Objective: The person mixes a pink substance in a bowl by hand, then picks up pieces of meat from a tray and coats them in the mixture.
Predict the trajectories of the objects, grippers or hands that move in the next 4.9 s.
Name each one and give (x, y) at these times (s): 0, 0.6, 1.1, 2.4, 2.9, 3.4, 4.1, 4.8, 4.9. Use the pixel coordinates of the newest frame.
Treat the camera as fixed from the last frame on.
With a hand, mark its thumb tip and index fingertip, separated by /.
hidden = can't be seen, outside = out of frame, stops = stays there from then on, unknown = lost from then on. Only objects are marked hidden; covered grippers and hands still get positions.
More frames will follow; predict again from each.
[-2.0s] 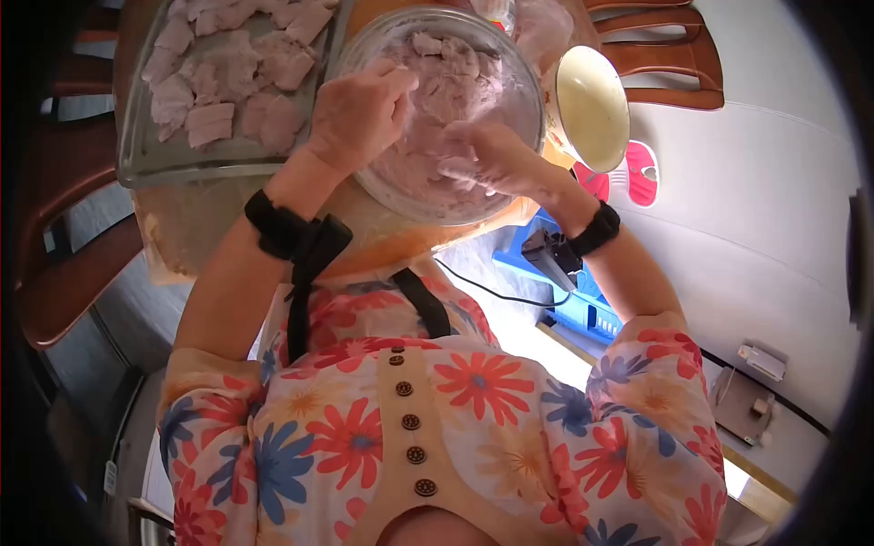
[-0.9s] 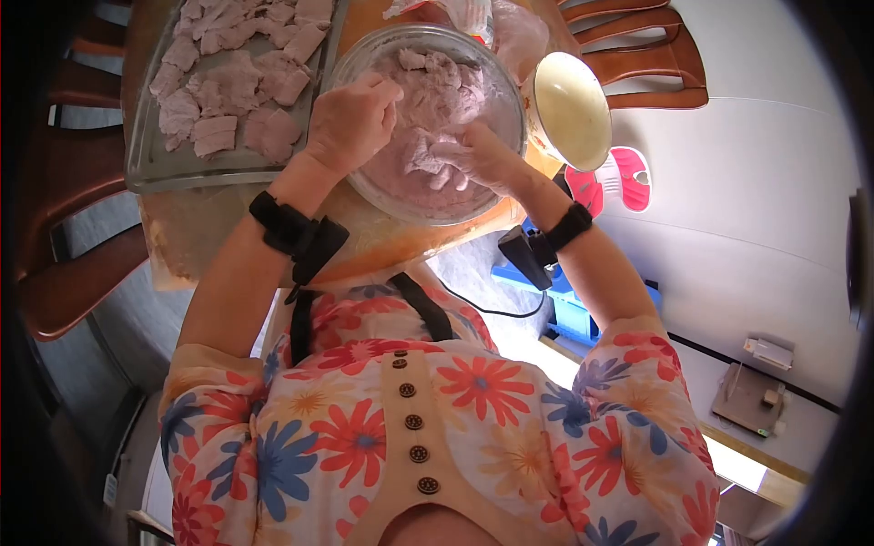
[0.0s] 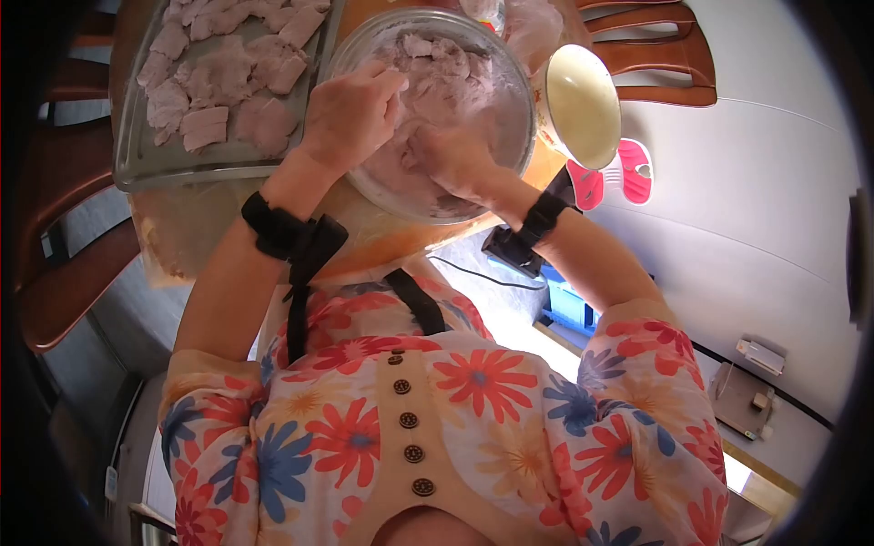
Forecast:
flour-coated meat slice: (411, 150) (433, 142) (435, 139) (432, 140) (434, 137) (347, 44) hidden hidden hidden
flour-coated meat slice: hidden hidden hidden hidden hidden hidden (435, 127) (408, 166) (392, 160)
left hand: (394, 94)/(401, 87) (390, 97)/(394, 93) (393, 94)/(398, 88) (393, 93)/(397, 87) (418, 141)/(417, 127) (330, 45)/(324, 38) (356, 69)/(370, 55) (392, 107)/(403, 100) (393, 107)/(403, 98)
right hand: (414, 148)/(423, 150) (443, 160)/(454, 148) (433, 142)/(440, 146) (431, 150)/(429, 134) (443, 150)/(443, 136) (404, 120)/(399, 88) (449, 145)/(452, 135) (406, 174)/(407, 164) (401, 167)/(402, 158)

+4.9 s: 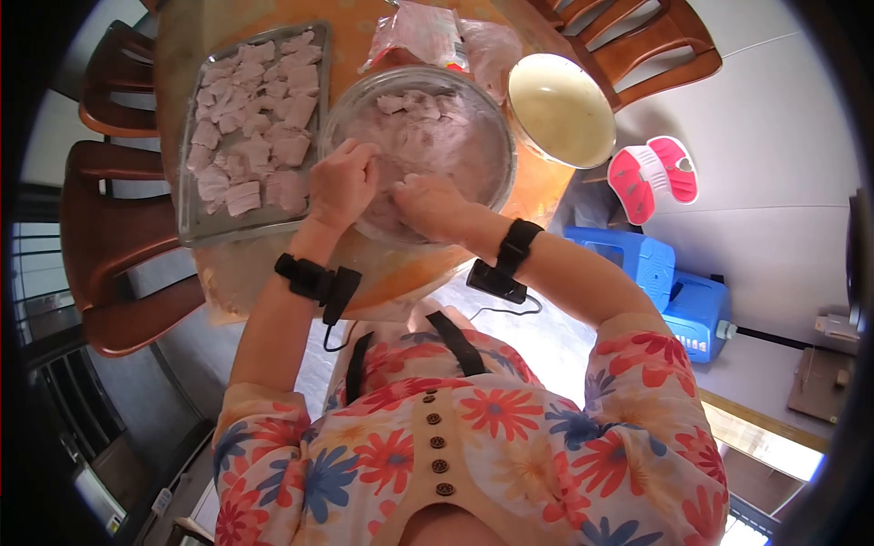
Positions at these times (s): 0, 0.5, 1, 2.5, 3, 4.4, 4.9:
flour-coated meat slice: (393, 205) (413, 198) (417, 180) (405, 177) (386, 173) (385, 151) (232, 127)
left hand: (373, 160)/(379, 151) (377, 164)/(380, 156) (358, 152)/(364, 148) (368, 151)/(371, 145) (365, 150)/(369, 145) (374, 163)/(371, 158) (222, 129)/(223, 126)
right hand: (401, 209)/(403, 202) (412, 203)/(418, 198) (408, 180)/(418, 174) (409, 174)/(413, 164) (378, 178)/(380, 171) (438, 177)/(439, 167) (423, 167)/(437, 149)

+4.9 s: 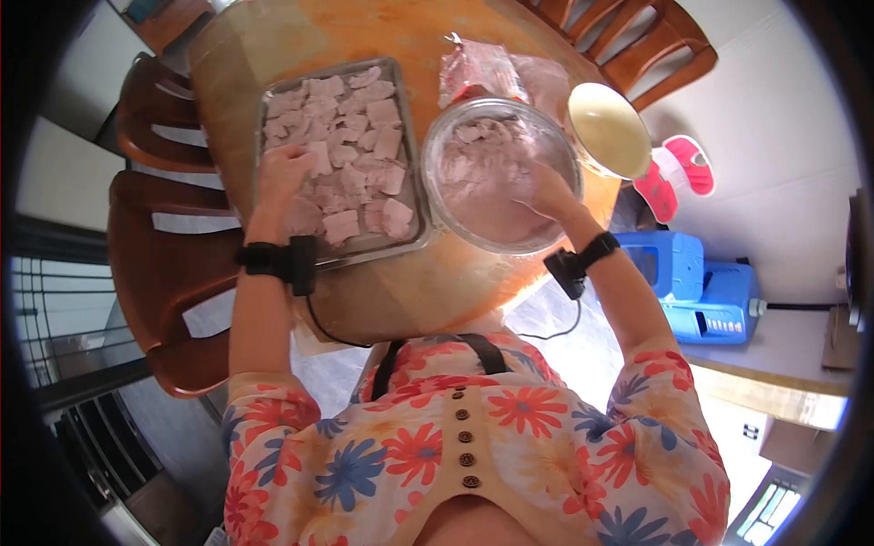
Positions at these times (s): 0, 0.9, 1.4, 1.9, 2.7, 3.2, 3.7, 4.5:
flour-coated meat slice: (317, 157) (354, 182) (354, 182) (354, 182) (354, 182) hidden hidden hidden
flour-coated meat slice: hidden (525, 184) (518, 191) (523, 186) (510, 188) (486, 206) hidden hidden
left hand: (308, 158)/(305, 156) (472, 171)/(477, 164) (469, 172)/(472, 166) (467, 172)/(467, 168) (468, 173)/(470, 168) stops
right hand: (507, 188)/(514, 172) (526, 184)/(523, 172) (511, 192)/(511, 178) (519, 180)/(518, 173) (508, 193)/(503, 183) (483, 204)/(487, 207) (485, 197)/(485, 189) (480, 202)/(477, 199)

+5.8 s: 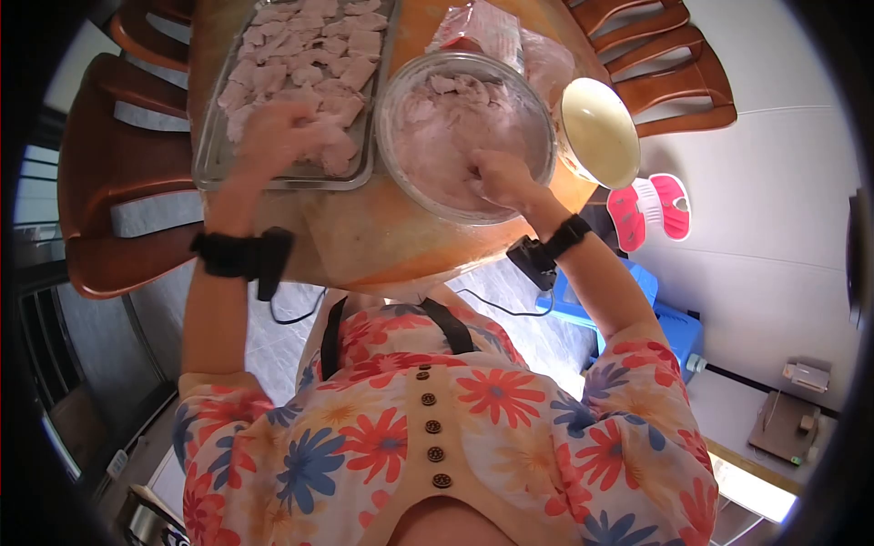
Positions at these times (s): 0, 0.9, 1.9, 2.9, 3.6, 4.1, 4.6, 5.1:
flour-coated meat slice: (322, 139) (283, 147) stops
flour-coated meat slice: (471, 175) (467, 170) (474, 164) (456, 129) (304, 82) (309, 73) stops
flour-coated meat slice: hidden hidden hidden hidden (473, 168) (435, 183) (463, 166) (459, 166)
left hand: (326, 132)/(309, 125) (437, 123)/(445, 118) (438, 126)/(443, 123) (442, 134)/(435, 130) (300, 90)/(302, 74) (432, 126)/(443, 121) stops
right hand: (466, 182)/(473, 169) (456, 170)/(458, 162) (466, 161)/(462, 156) (469, 137)/(468, 121) (469, 160)/(467, 156) (432, 190)/(432, 182) (457, 173)/(462, 171) (462, 166)/(461, 167)

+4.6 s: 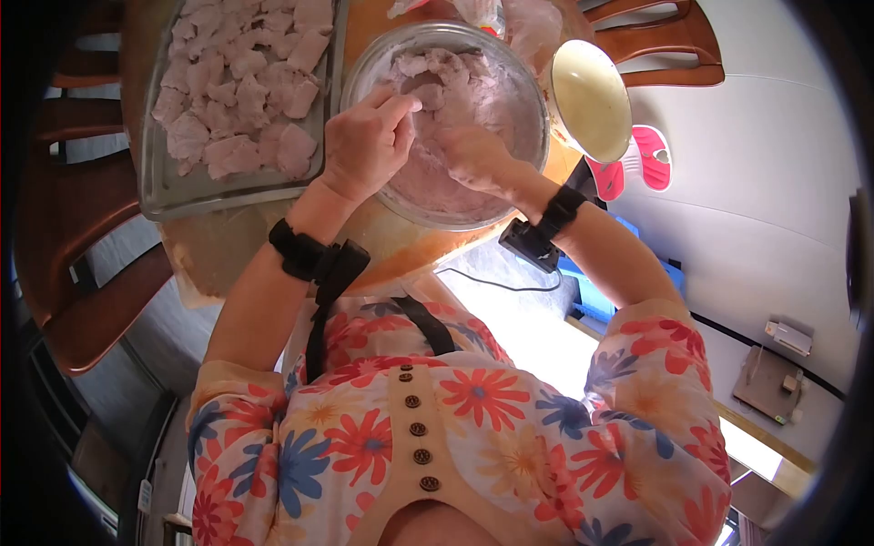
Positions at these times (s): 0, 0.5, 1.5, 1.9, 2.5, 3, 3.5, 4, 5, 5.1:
flour-coated meat slice: (440, 147) (436, 147) (443, 153) (440, 151) (424, 158) (440, 149) (456, 152) (440, 140) (433, 148) (431, 143)
left hand: (405, 114)/(413, 106) (405, 115)/(413, 107) (407, 117)/(413, 111) (409, 116)/(413, 111) (405, 119)/(415, 111) (402, 119)/(412, 111) (449, 158)/(443, 138) (430, 143)/(421, 123) (417, 157)/(408, 135) (417, 153)/(410, 131)
right hand: (434, 156)/(439, 151) (440, 147)/(438, 147) (457, 150)/(457, 151) (447, 191)/(467, 176) (428, 159)/(430, 161) (433, 156)/(441, 133) (449, 161)/(453, 143) (448, 157)/(449, 139) (444, 166)/(439, 146) (444, 164)/(441, 147)

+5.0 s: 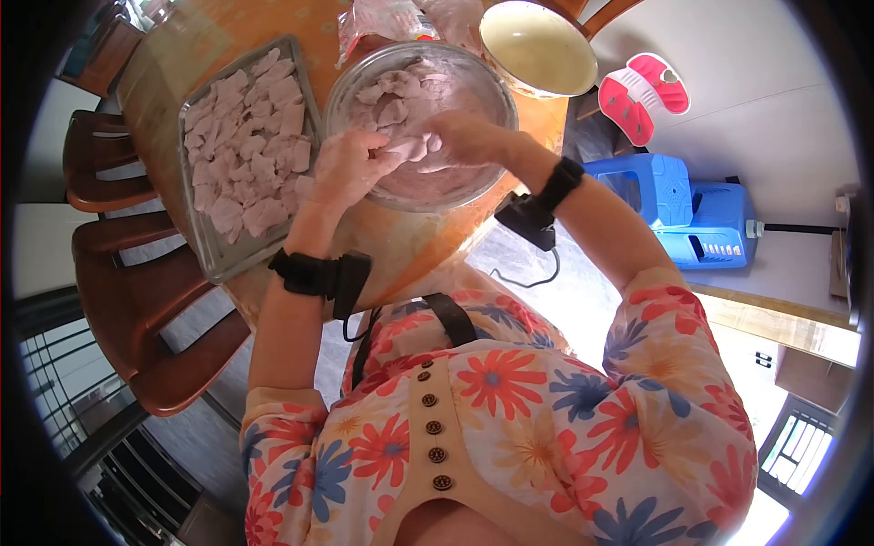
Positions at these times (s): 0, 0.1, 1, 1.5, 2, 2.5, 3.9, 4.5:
left hand: (395, 160)/(384, 147) (394, 158)/(385, 144) (377, 150)/(375, 135) (369, 151)/(370, 139) (389, 153)/(386, 137) (374, 130)/(378, 120) stops
right hand: (418, 157)/(408, 144) (425, 157)/(418, 146) (429, 148)/(436, 142) (412, 148)/(422, 138) (416, 135)/(415, 146) (398, 165)/(413, 164) (420, 157)/(423, 148) (451, 157)/(448, 150)

